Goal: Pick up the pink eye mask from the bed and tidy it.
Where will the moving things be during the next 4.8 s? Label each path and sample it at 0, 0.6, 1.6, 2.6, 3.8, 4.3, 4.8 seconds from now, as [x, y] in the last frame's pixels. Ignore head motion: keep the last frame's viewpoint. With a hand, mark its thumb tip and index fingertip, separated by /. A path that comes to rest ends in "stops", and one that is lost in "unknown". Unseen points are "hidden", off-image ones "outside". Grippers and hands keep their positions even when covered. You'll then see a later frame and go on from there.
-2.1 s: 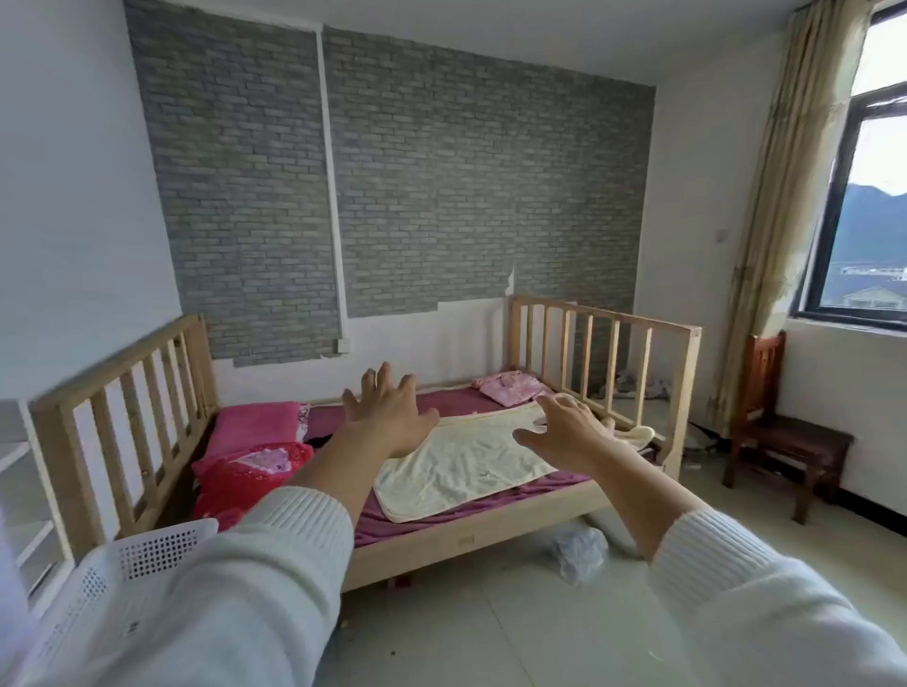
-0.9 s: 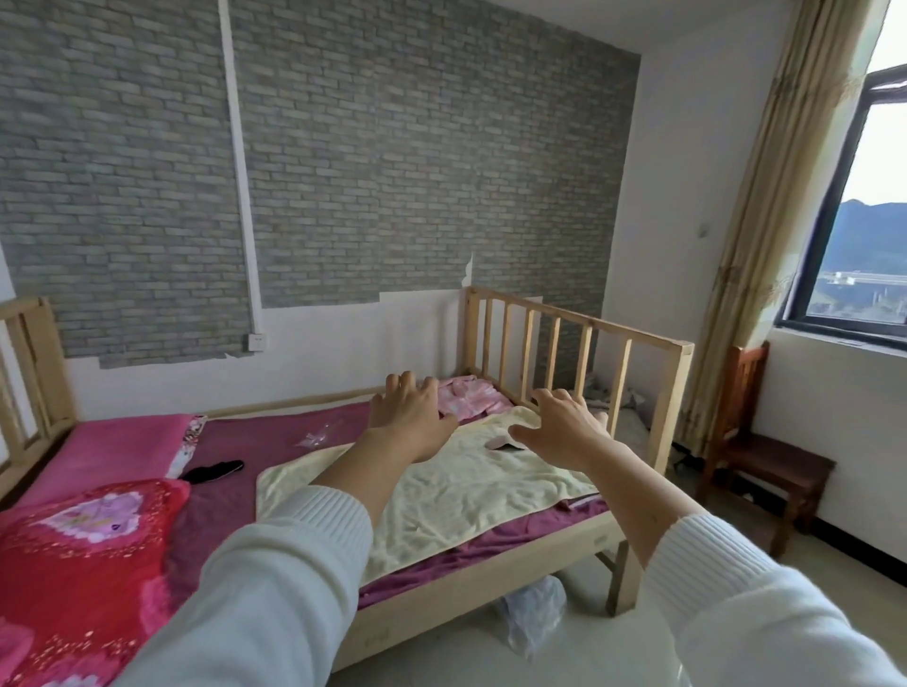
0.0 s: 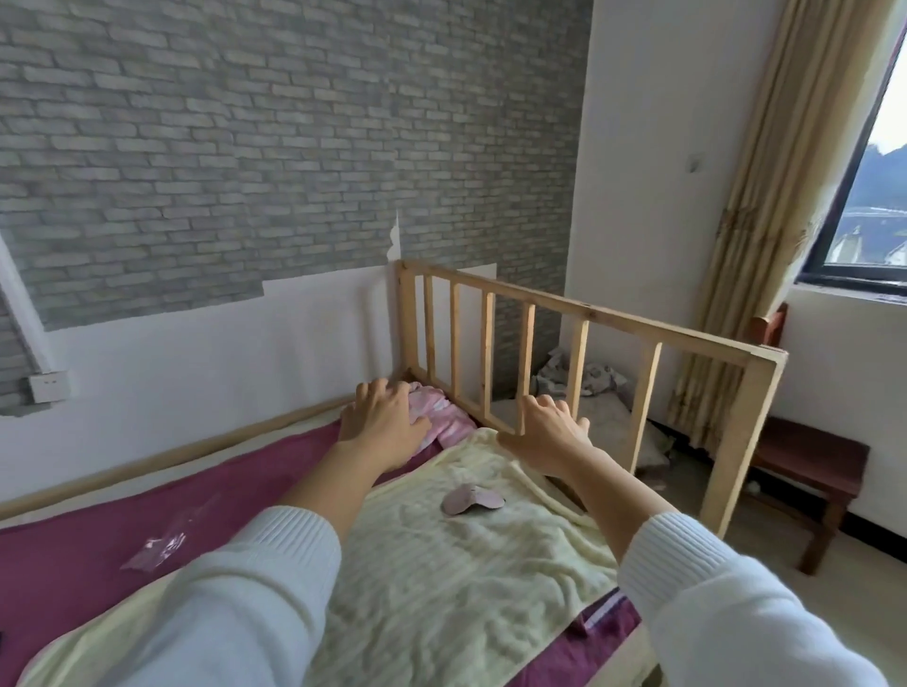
pink eye mask: [472, 499] [472, 499] [476, 479] [414, 482] [280, 505] [245, 520] outside
left hand: [425, 413]/[408, 388] [469, 455]/[455, 451] [469, 491]/[467, 481] [415, 482]/[402, 483] [277, 503]/[284, 494] [226, 551]/[225, 546] outside
right hand: [496, 433]/[519, 405] [509, 457]/[517, 448] [492, 479]/[485, 472] [463, 457]/[451, 453] [319, 529]/[335, 523] [273, 534]/[261, 532] outside

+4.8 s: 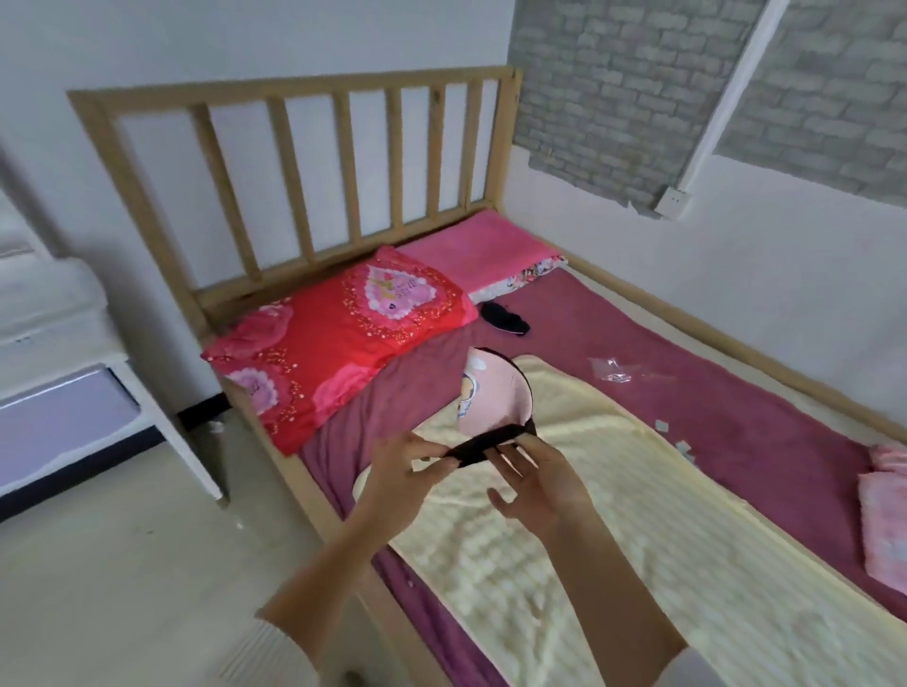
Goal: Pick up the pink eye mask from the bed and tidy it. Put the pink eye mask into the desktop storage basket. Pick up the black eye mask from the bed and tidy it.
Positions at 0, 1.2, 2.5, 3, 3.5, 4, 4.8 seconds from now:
pink eye mask: [493, 398] outside outside stops
black and lilac eye mask: [503, 317] [503, 317] [503, 317] [503, 317] [503, 317] [503, 317] [481, 312]
left hand: [452, 458]/[456, 452] outside [134, 271]/[145, 264] [357, 312]/[371, 302] [436, 312]/[443, 306] [457, 355]/[459, 339] [458, 328]/[456, 327]
right hand: [503, 437]/[503, 432] outside [181, 282]/[181, 283] [400, 321]/[392, 314] [479, 323]/[485, 327] [494, 343]/[505, 342] [490, 324]/[487, 330]

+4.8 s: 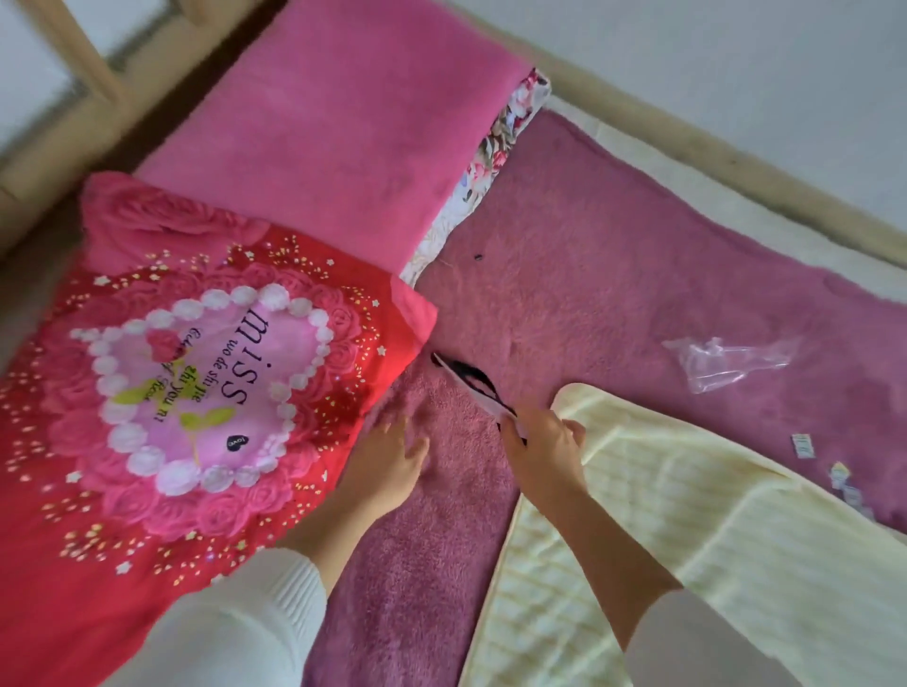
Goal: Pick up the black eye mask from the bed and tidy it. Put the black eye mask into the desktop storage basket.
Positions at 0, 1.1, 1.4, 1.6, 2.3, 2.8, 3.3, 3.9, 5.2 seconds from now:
black and lilac eye mask: [478, 388] outside hidden hidden hidden hidden hidden hidden hidden
right hand: [510, 416]/[508, 434] outside unknown

